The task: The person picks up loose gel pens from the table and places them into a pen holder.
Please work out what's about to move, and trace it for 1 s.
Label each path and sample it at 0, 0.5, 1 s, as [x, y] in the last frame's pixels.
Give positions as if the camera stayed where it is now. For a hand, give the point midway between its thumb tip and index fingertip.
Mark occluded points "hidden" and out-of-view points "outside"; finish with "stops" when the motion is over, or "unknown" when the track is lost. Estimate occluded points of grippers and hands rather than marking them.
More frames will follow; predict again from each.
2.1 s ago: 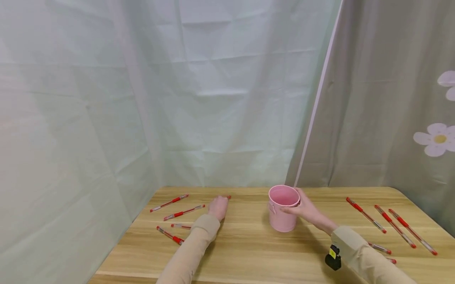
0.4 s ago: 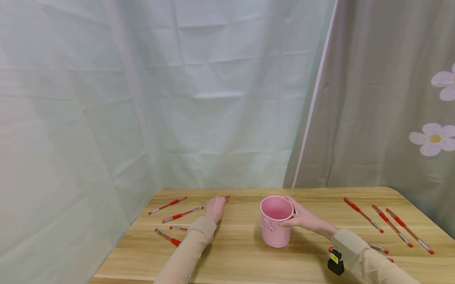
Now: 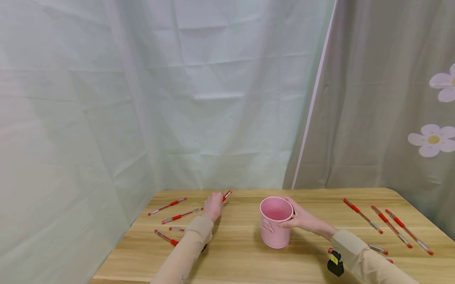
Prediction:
red gel pen: [224, 198] [225, 193] [231, 188]
left hand: [213, 204] [217, 196] [223, 189]

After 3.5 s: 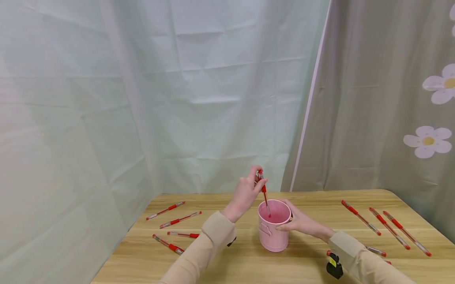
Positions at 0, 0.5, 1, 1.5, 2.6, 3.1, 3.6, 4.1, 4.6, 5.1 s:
red gel pen: [264, 193] [265, 201] [269, 206] [271, 208] stops
left hand: [258, 176] [261, 183] [265, 190] [265, 192] [263, 195] [262, 194] [263, 195] [264, 197] [262, 195] [253, 191]

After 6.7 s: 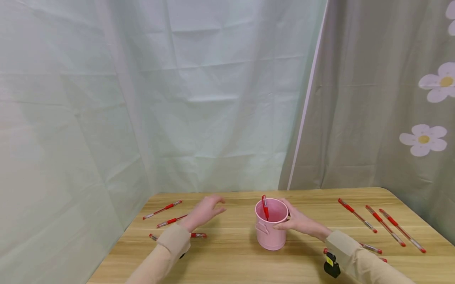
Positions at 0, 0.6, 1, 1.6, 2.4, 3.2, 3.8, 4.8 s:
red gel pen: [193, 235] [193, 235] [193, 235] [193, 235] [199, 240] [200, 239] [204, 237] [215, 226]
left hand: [218, 206] [209, 221] [201, 230] [194, 239] [192, 239] [193, 237] [194, 232] [202, 220]

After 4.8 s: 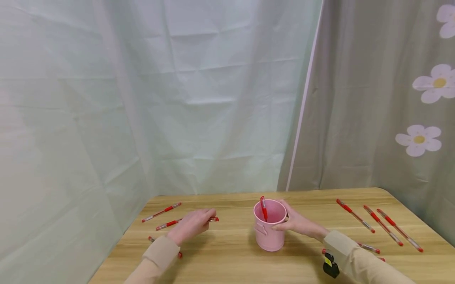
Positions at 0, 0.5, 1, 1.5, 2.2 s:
red gel pen: [210, 219] [216, 212] [220, 205] [224, 199] [233, 191]
left hand: [201, 221] [208, 215] [214, 208] [218, 203] [229, 194]

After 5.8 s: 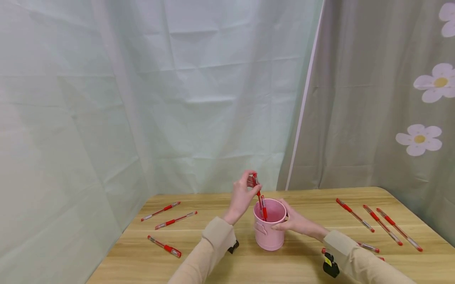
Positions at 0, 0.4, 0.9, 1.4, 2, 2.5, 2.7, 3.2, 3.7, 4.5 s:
red gel pen: [259, 196] [259, 199] [258, 202] [261, 206] stops
left hand: [252, 180] [252, 184] [251, 189] [252, 194] [253, 195] [251, 193] [247, 193] [236, 198] [225, 205] [204, 222]

